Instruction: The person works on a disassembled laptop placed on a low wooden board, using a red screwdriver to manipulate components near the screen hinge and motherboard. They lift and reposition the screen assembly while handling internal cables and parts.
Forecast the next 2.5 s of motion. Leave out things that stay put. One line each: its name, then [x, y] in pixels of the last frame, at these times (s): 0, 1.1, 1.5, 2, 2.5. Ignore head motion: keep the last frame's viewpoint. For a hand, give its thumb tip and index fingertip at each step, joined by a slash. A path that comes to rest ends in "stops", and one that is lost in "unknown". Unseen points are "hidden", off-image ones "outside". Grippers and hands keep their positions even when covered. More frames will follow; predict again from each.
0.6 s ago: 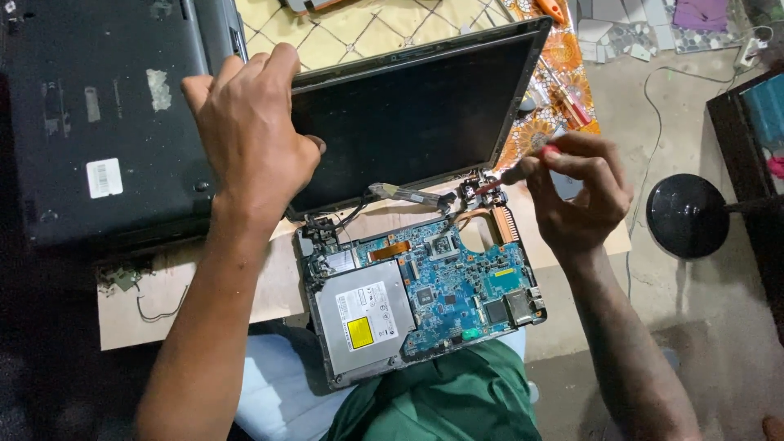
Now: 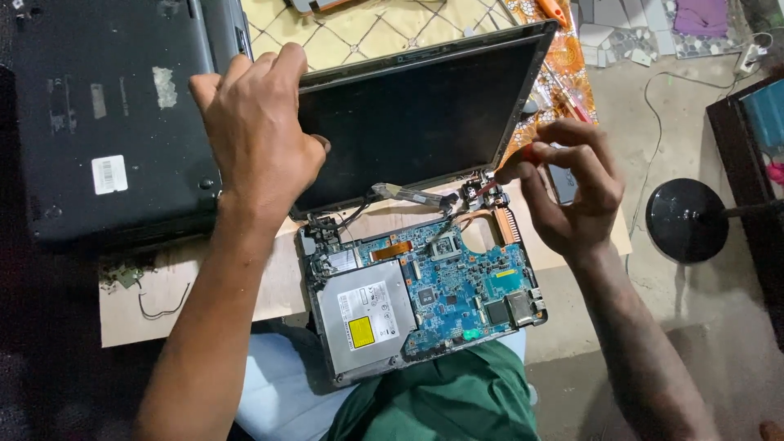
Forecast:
right hand: [524, 162]/[535, 155] [509, 158]/[545, 159] [510, 164]/[550, 165] [527, 161]/[534, 155] [524, 165]/[538, 161]

